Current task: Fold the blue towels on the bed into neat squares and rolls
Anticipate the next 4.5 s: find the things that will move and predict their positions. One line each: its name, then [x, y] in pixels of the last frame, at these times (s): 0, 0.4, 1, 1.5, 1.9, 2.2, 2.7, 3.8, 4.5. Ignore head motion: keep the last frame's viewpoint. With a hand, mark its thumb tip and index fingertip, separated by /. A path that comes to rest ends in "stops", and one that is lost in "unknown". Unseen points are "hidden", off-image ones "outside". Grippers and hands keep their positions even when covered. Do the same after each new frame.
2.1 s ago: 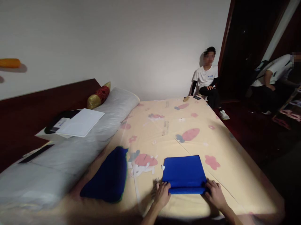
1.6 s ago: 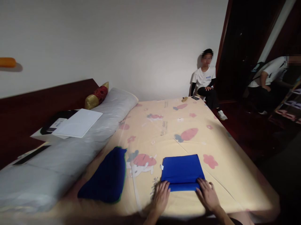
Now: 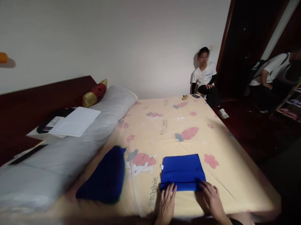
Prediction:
left hand: [167, 198]/[175, 184] [165, 192]/[173, 179] [175, 193]/[178, 183] [179, 193]/[181, 183] [163, 192]/[164, 182] [180, 192]/[181, 181] [165, 198]/[169, 187] [165, 192]/[167, 180] [165, 195]/[169, 181]
right hand: [205, 193]/[200, 183] [203, 187]/[195, 180] [188, 192]/[184, 183] [185, 192]/[183, 183] [204, 188]/[203, 179] [186, 190]/[184, 181] [204, 194]/[200, 185] [198, 186]/[195, 178] [203, 185]/[201, 178]

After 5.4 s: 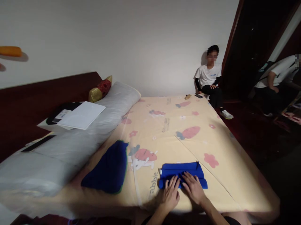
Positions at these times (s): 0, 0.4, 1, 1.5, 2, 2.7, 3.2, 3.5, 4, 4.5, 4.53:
left hand: [176, 192]/[180, 179] [160, 165]/[161, 166] [165, 161]/[162, 164] [177, 175]/[178, 167] [168, 194]/[174, 183] [177, 189]/[179, 179] [173, 184]/[175, 174] [175, 184]/[176, 174] [167, 191]/[172, 178] [171, 182]/[173, 171] [173, 183]/[175, 170]
right hand: [186, 183]/[183, 176] [202, 165]/[202, 163] [199, 160]/[198, 162] [185, 175]/[183, 168] [196, 192]/[192, 182] [187, 186]/[183, 180] [196, 181]/[194, 174] [192, 177]/[191, 171] [200, 187]/[196, 176] [194, 181]/[190, 170] [191, 182]/[187, 170]

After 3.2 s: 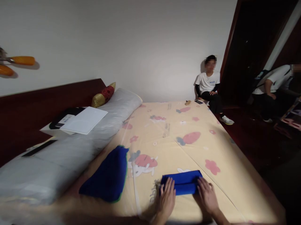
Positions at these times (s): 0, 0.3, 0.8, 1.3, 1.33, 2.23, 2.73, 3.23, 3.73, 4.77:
blue towel: [182, 183] [182, 182] [182, 182] [182, 184] [182, 183] [181, 181] [193, 190] [195, 199] [218, 194] [236, 177]
left hand: [174, 192]/[176, 181] [176, 192]/[176, 181] [167, 199]/[172, 185] [172, 190]/[174, 178] [174, 191]/[176, 177] [163, 186]/[167, 175] [195, 208]/[194, 191] [194, 209]/[193, 193] [193, 210]/[192, 196] [122, 180]/[119, 179]
right hand: [197, 189]/[195, 181] [193, 184]/[192, 177] [202, 195]/[197, 183] [195, 188]/[191, 176] [192, 189]/[188, 176] [199, 184]/[194, 176] [189, 189]/[192, 181] [192, 202]/[198, 192] [219, 180]/[221, 174] unknown

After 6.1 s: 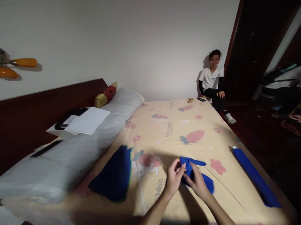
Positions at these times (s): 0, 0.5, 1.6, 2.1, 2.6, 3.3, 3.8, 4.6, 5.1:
blue towel: [195, 174] [194, 202] [197, 209] [193, 200] [190, 193] [184, 155] [187, 173] [185, 179] [185, 179]
left hand: [184, 163]/[184, 163] [178, 171]/[177, 172] [147, 206]/[143, 210] unknown
right hand: [186, 175]/[186, 164] [197, 204]/[192, 182] unknown

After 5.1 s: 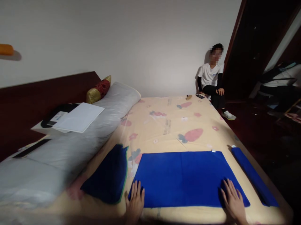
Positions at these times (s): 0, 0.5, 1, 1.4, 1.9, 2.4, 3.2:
left hand: [143, 191]/[142, 180] [164, 181]/[165, 171] [172, 170]/[173, 161] [152, 162]/[152, 155] [151, 161]/[150, 155] [163, 160]/[164, 152] [170, 173]/[171, 163]
right hand: [220, 192]/[222, 180] [196, 181]/[194, 171] [189, 172]/[188, 162] [208, 162]/[209, 154] [212, 160]/[213, 154] [197, 160]/[197, 153] [190, 173]/[188, 163]

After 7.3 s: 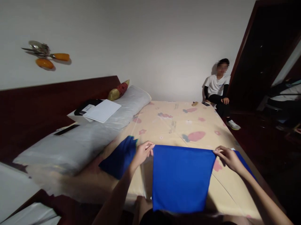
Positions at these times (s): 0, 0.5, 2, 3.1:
blue towel: [182, 178] [185, 130] [182, 164] [182, 164]
left hand: [155, 147]/[154, 149] [158, 126]/[158, 127] [167, 185]/[169, 174] [176, 170]/[179, 162]
right hand: [213, 154]/[215, 156] [214, 128]/[214, 129] [199, 191]/[199, 179] [182, 172]/[181, 164]

